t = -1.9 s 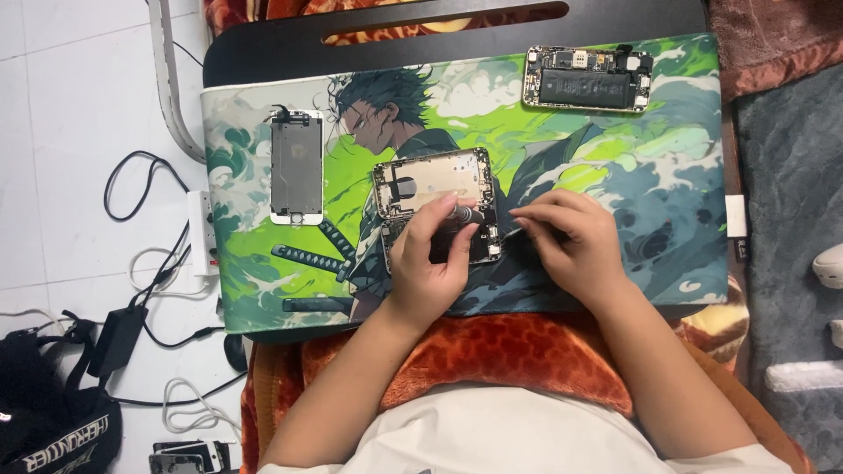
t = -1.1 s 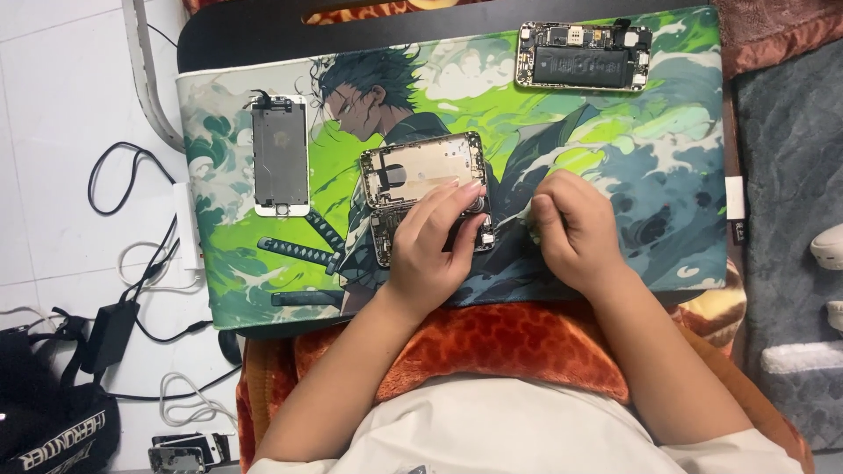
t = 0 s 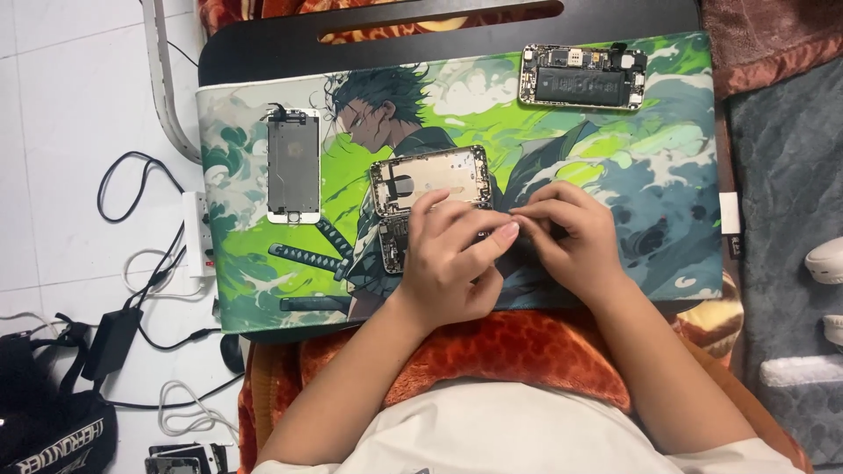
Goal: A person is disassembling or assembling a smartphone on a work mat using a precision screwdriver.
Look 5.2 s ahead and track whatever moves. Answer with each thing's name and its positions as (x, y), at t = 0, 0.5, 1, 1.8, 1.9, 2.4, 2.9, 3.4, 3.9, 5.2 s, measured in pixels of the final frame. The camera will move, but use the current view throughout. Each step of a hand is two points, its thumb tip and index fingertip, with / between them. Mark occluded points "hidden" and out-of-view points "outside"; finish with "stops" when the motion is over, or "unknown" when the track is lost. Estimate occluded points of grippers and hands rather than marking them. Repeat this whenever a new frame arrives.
silver precision screwdriver: (493, 233) (498, 232) (466, 204) (479, 227) (478, 226) (481, 230) (503, 249) (499, 240) (493, 242) (477, 219)
left hand: (481, 259)/(521, 230) (477, 253)/(510, 217) (473, 216)/(449, 180) (488, 239)/(482, 213) (486, 238)/(480, 211) (488, 240)/(489, 214) (490, 267)/(529, 254) (480, 271)/(518, 247) (477, 274)/(513, 246) (491, 233)/(467, 194)
right hand: (517, 212)/(517, 214) (519, 217)/(520, 219) (508, 219)/(510, 218) (512, 217)/(513, 217) (511, 217)/(514, 216) (532, 205)/(531, 229) (519, 212)/(527, 213) (514, 217)/(511, 217) (512, 218)/(512, 220) (502, 228)/(503, 230)

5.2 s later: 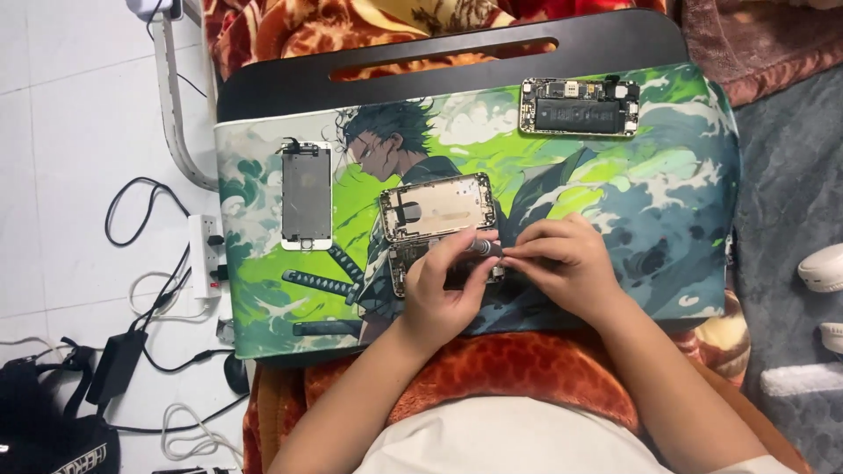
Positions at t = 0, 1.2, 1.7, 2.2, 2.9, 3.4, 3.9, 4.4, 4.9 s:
silver precision screwdriver: (483, 248) (491, 253) (507, 265) (502, 265) (477, 246) (493, 268) (494, 269) (497, 280) (493, 266)
left hand: (497, 260)/(474, 225) (498, 263)/(499, 236) (503, 279)/(532, 264) (486, 298)/(522, 272) (484, 258)/(459, 224) (496, 278)/(496, 261) (498, 276)/(505, 260) (489, 307)/(518, 293) (498, 278)/(503, 255)

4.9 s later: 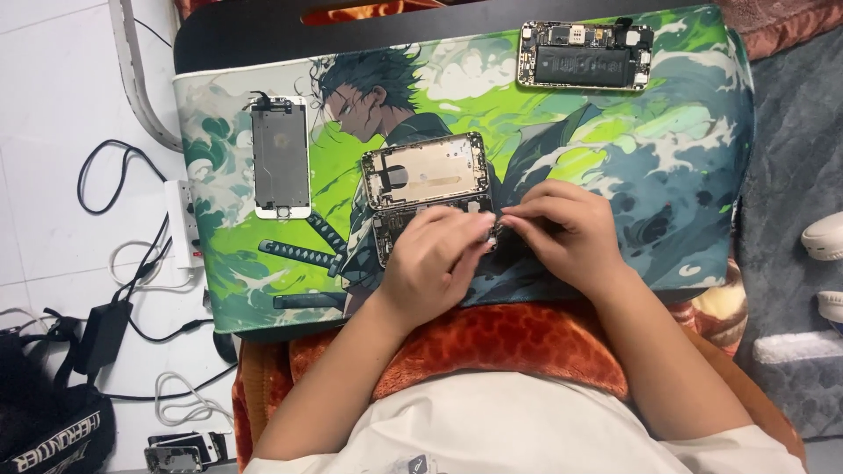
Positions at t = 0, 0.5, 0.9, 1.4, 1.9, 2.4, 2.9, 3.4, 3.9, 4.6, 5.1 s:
silver precision screwdriver: (485, 234) (464, 218) (475, 240) (491, 249) (490, 260) (459, 229) (462, 218) (380, 214) (369, 208) (360, 205) (355, 196)
left hand: (490, 247)/(495, 222) (473, 230)/(436, 194) (489, 251)/(479, 228) (493, 262)/(514, 254) (480, 285)/(512, 274) (471, 241)/(448, 209) (468, 230)/(433, 194) (397, 222)/(329, 204) (387, 217)/(315, 199) (379, 215)/(305, 199) (349, 201)/(322, 151)
right hand: (506, 213)/(508, 214) (495, 223)/(497, 224) (503, 212)/(500, 214) (499, 218)/(505, 222) (498, 219)/(503, 224) (500, 218)/(502, 219) (490, 224)/(491, 224) (483, 212)/(483, 216) (428, 182)/(433, 181) (428, 167)/(431, 172) (587, 43)/(571, 109)

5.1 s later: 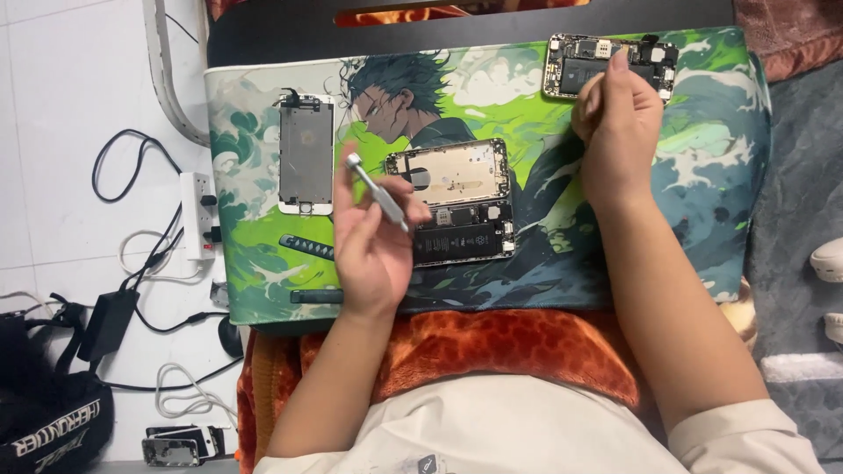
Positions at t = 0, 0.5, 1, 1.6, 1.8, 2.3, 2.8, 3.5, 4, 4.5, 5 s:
silver precision screwdriver: (381, 195) (379, 221) (378, 220) (391, 228) (394, 231) (402, 232) (392, 230) (402, 241) (399, 240) stops
left hand: (375, 199)/(351, 148) (377, 204)/(418, 179) (382, 206)/(420, 175) (371, 210)/(427, 180) (384, 214)/(431, 179) (391, 215)/(438, 180) (392, 213)/(434, 180) (374, 215)/(441, 188) (380, 222)/(439, 188) (408, 232)/(439, 188) (431, 244)/(441, 184)
right hand: (618, 56)/(597, 119) (589, 66)/(565, 127) (584, 67)/(561, 127) (579, 69)/(558, 127) (578, 69)/(557, 127) (575, 71)/(555, 128) stops

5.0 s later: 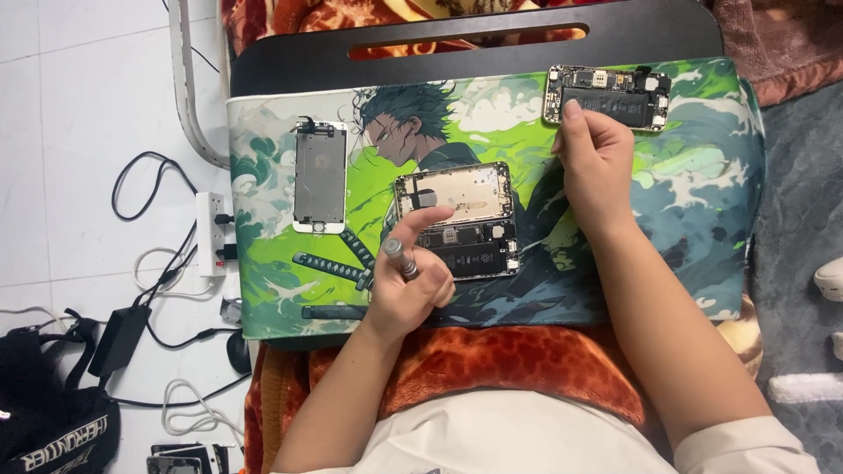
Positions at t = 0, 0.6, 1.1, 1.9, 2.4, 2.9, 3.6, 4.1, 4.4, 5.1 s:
silver precision screwdriver: (402, 259) (401, 256) (400, 260) (394, 257) (393, 254) (397, 252) (395, 212) (462, 227) (454, 214) (461, 216)
left hand: (437, 262)/(447, 206) (426, 255)/(449, 209) (440, 257)/(446, 209) (364, 233)/(439, 218) (376, 237)/(432, 219) (378, 232)/(433, 209) (409, 226)/(419, 191) (486, 234)/(454, 177) (474, 226)/(423, 188) (425, 219)/(413, 197)
right hand: (566, 102)/(551, 154) (566, 103)/(551, 153) (567, 103)/(552, 154) (565, 102)/(552, 154) (566, 103)/(552, 153) (566, 102)/(551, 153) (550, 114)/(541, 157) (488, 243)/(477, 237) (484, 242)/(468, 246) (498, 212)/(493, 225)

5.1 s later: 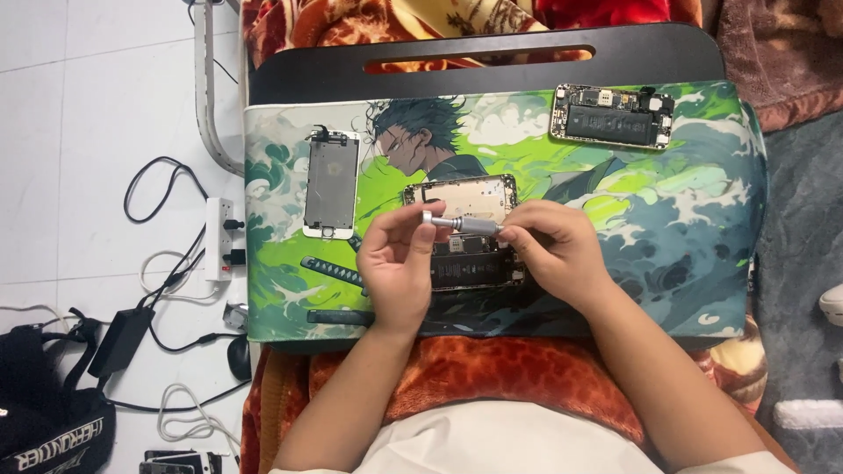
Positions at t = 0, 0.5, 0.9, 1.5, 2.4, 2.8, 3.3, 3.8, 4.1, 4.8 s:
left hand: (433, 226)/(422, 205) (431, 239)/(432, 220) (438, 243)/(440, 226) (434, 241)/(437, 225) (432, 238)/(434, 221) (433, 239)/(433, 222) (435, 238)/(433, 221) (433, 238)/(433, 223) (433, 239)/(433, 222) (436, 246)/(438, 231)
right hand: (504, 222)/(499, 235) (507, 232)/(505, 228) (557, 204)/(514, 249) (514, 222)/(520, 247) (536, 208)/(512, 249) (535, 208)/(514, 244) (533, 208)/(514, 240) (531, 209)/(512, 242) (531, 210)/(518, 248) (522, 217)/(528, 253)

